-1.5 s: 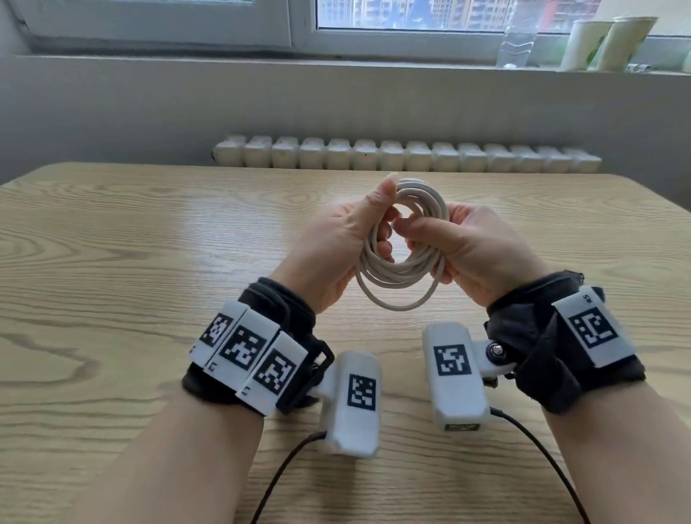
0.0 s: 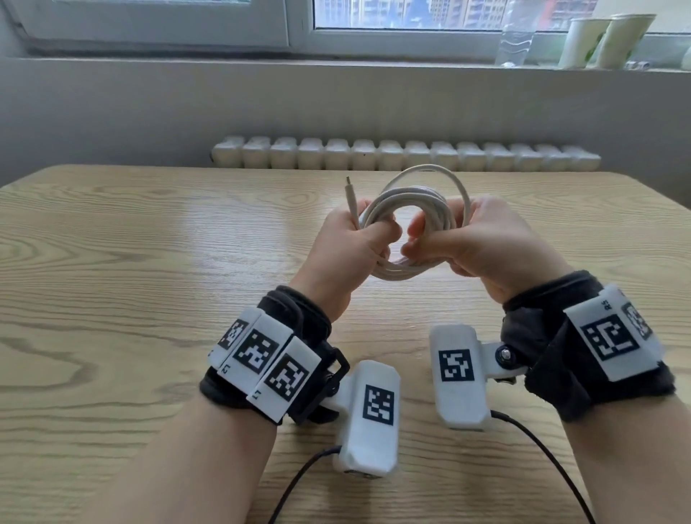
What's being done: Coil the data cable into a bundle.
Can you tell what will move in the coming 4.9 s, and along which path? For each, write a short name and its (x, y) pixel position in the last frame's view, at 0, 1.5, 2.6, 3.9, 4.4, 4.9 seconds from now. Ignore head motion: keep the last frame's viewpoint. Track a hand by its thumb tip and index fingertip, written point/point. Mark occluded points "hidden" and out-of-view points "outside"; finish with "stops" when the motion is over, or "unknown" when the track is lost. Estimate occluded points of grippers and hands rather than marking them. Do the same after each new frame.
white coiled data cable: (406, 229) (392, 241) (396, 260) (410, 235) (414, 236) (404, 237)
left hand: (395, 231)/(392, 231) (386, 232)/(387, 221) (391, 246)/(406, 233) (396, 190)/(405, 206) (402, 183)/(420, 212) (395, 182)/(406, 199)
right hand: (406, 253)/(413, 239) (405, 199)/(412, 199) (390, 201)/(394, 224) (412, 165)/(401, 167) (420, 167)/(410, 185) (410, 172)/(399, 188)

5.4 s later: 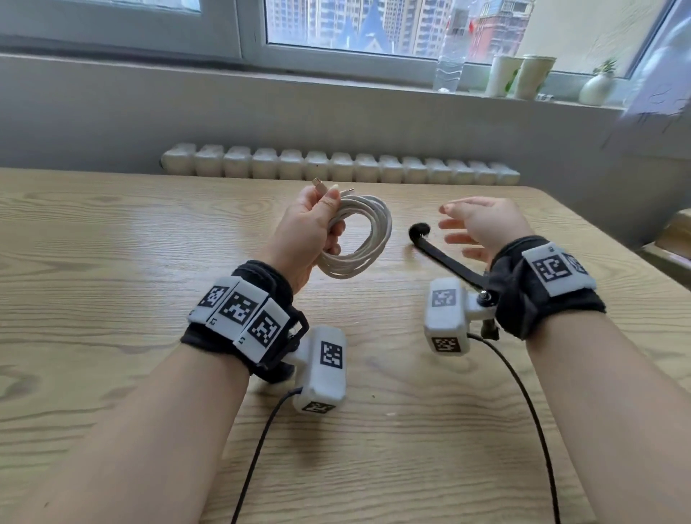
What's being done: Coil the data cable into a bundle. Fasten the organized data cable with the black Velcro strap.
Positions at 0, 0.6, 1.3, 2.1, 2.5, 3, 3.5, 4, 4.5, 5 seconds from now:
white coiled data cable: (354, 234) (356, 236) (311, 234) (332, 246) (315, 243) (315, 240) (333, 251) (339, 253) (342, 257) (344, 273)
black Velcro strap: (445, 260) (443, 267) (345, 230) (365, 241) (390, 230) (389, 230) (379, 258) (338, 254) (337, 257) (355, 262)
left hand: (337, 190)/(347, 199) (332, 191)/(344, 203) (280, 210)/(306, 216) (308, 214)/(329, 227) (296, 213)/(319, 222) (287, 204)/(308, 209) (314, 204)/(331, 212) (321, 202)/(337, 212) (329, 205)/(347, 213) (341, 219)/(353, 231)
right hand: (445, 203)/(437, 209) (465, 291)/(468, 280) (350, 247)/(347, 220) (365, 226)/(363, 229) (432, 221)/(424, 226) (446, 215)/(439, 219) (367, 239)/(362, 236) (366, 245)/(351, 228) (362, 254)/(346, 240) (359, 230)/(345, 230)

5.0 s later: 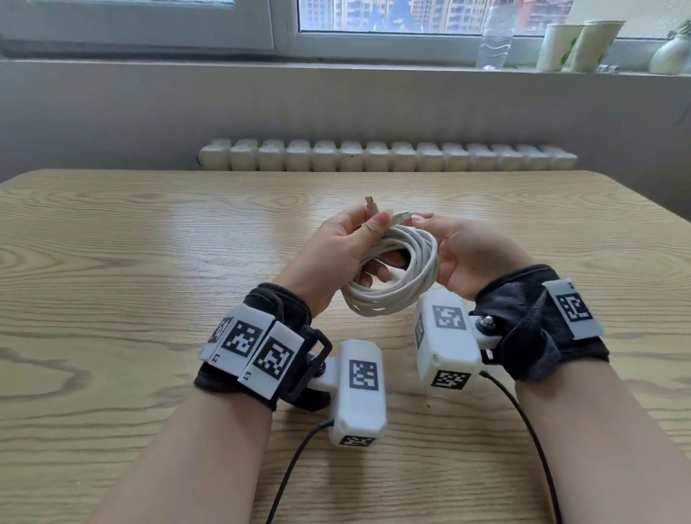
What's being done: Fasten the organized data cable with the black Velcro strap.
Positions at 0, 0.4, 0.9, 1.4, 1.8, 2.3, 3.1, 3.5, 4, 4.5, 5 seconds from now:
white coiled data cable: (391, 269) (388, 269) (379, 271) (387, 281) (368, 266) (367, 276) (394, 280) (386, 265) (382, 245) (376, 239) (375, 238)
black Velcro strap: (402, 257) (396, 265) (387, 266) (390, 274) (366, 261) (360, 265) (403, 241) (388, 233) (371, 211) (363, 209) (359, 207)
left hand: (388, 210)/(401, 223) (385, 211)/(395, 224) (378, 218)/(390, 231) (392, 225)/(403, 234) (363, 212)/(372, 224) (367, 218)/(373, 241) (390, 220)/(400, 235) (383, 206)/(390, 224) (364, 191)/(379, 206) (351, 189)/(368, 202) (349, 187)/(366, 199)
right hand: (405, 223)/(389, 222) (414, 237)/(400, 222) (406, 252)/(392, 231) (399, 247)/(397, 241) (404, 211)/(415, 209) (354, 278)/(359, 259) (396, 203)/(408, 203) (416, 186)/(413, 203) (393, 243)/(381, 250) (397, 253)/(379, 247) (408, 229)/(384, 241)

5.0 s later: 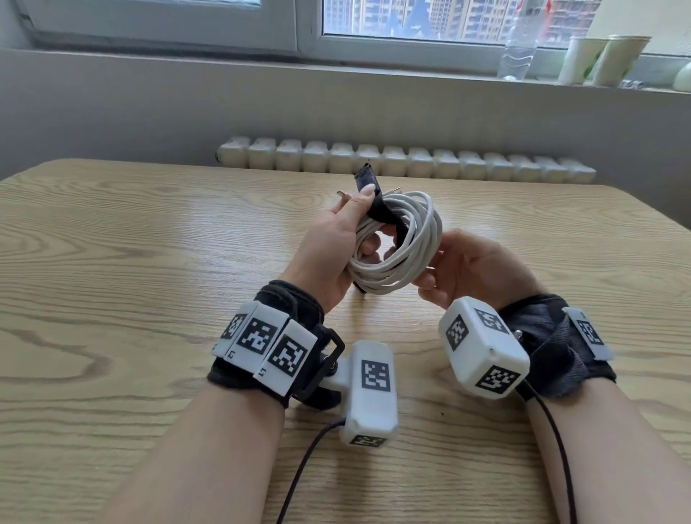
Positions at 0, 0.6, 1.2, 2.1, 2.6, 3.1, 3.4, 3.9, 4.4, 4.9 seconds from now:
white coiled data cable: (395, 242) (399, 249) (408, 253) (411, 275) (405, 284) (403, 287) (391, 289) (384, 280) (381, 250) (405, 256)
black Velcro strap: (381, 211) (387, 216) (401, 220) (436, 229) (434, 233) (433, 231) (416, 235) (387, 244) (390, 239) (407, 238)
left hand: (372, 190)/(388, 203) (382, 195)/(398, 212) (389, 194)/(402, 214) (412, 219)/(414, 240) (412, 231)/(412, 242) (411, 234)/(410, 244) (399, 231)/(399, 255) (389, 230)/(388, 236) (377, 216)/(375, 215) (403, 223)/(403, 214)
right hand: (431, 236)/(406, 246) (429, 292)/(408, 269) (437, 238)/(437, 237) (433, 221)/(418, 222) (459, 216)/(439, 212) (451, 187)/(435, 223) (427, 214)/(410, 231) (387, 255)/(383, 253) (440, 219)/(430, 224) (396, 263)/(397, 244)

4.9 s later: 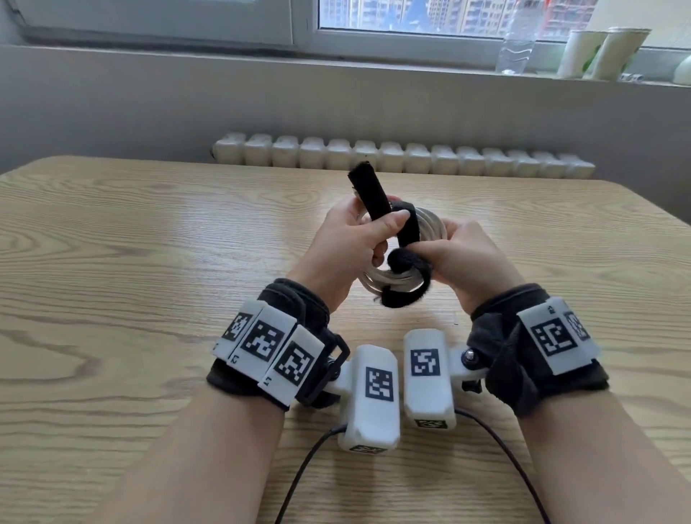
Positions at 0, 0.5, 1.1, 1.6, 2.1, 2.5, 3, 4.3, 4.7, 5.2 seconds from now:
white coiled data cable: (402, 253) (399, 255) (404, 263) (406, 289) (392, 283) (404, 294) (396, 292) (375, 252) (380, 244) (382, 247)
black Velcro strap: (404, 234) (404, 236) (398, 229) (409, 255) (398, 248) (413, 259) (412, 252) (365, 225) (368, 221) (371, 219)
left hand: (399, 219)/(399, 209) (401, 223)/(399, 215) (403, 225)/(404, 222) (414, 245)/(419, 255) (402, 242)/(409, 246) (420, 250)/(427, 252) (408, 257)/(413, 253) (379, 233)/(378, 225) (382, 227)/(378, 215) (378, 243)/(380, 236)
right hand: (392, 259)/(393, 240) (400, 253)/(392, 240) (427, 225)/(415, 194) (431, 219)/(437, 217) (439, 206)/(442, 213) (415, 224)/(411, 247) (477, 164)/(469, 181) (436, 188)/(429, 213) (406, 249)/(396, 242) (392, 252)/(396, 247)

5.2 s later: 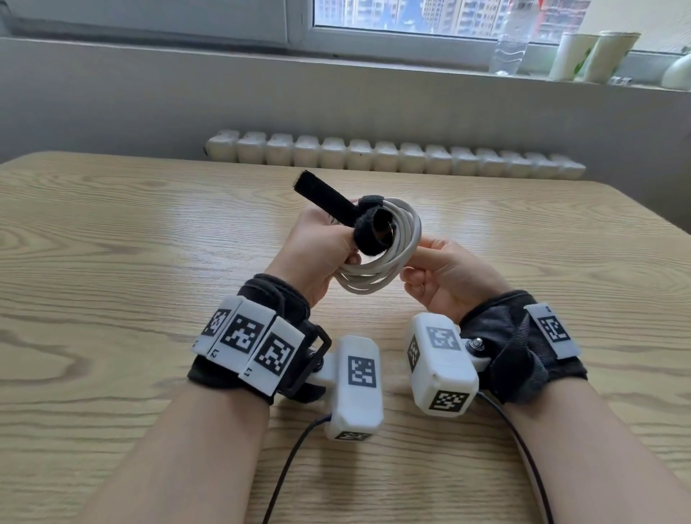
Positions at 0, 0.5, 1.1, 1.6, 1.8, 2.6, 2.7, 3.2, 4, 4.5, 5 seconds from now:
white coiled data cable: (377, 246) (377, 248) (374, 243) (380, 246) (379, 247) (387, 270) (391, 270) (384, 286) (383, 283) (397, 282) (386, 290)
black Velcro strap: (366, 218) (368, 218) (364, 215) (366, 217) (366, 215) (385, 234) (391, 237) (403, 252) (394, 243) (415, 237) (412, 245)
left hand: (372, 242)/(374, 235) (373, 236)/(378, 218) (367, 239)/(373, 222) (384, 237)/(384, 228) (389, 235)/(389, 225) (395, 259)/(397, 253) (389, 240)/(393, 246) (402, 247)/(400, 255) (397, 236)/(402, 234) (421, 246)/(418, 243) (410, 236)/(408, 247)
right hand: (386, 251)/(390, 246) (384, 250)/(399, 259) (385, 247)/(376, 253) (390, 228)/(395, 245) (395, 233)/(379, 237) (413, 242)/(410, 225) (421, 241)/(418, 218) (440, 217)/(445, 196) (405, 221)/(406, 207) (409, 197)/(418, 205) (410, 199)/(418, 207)

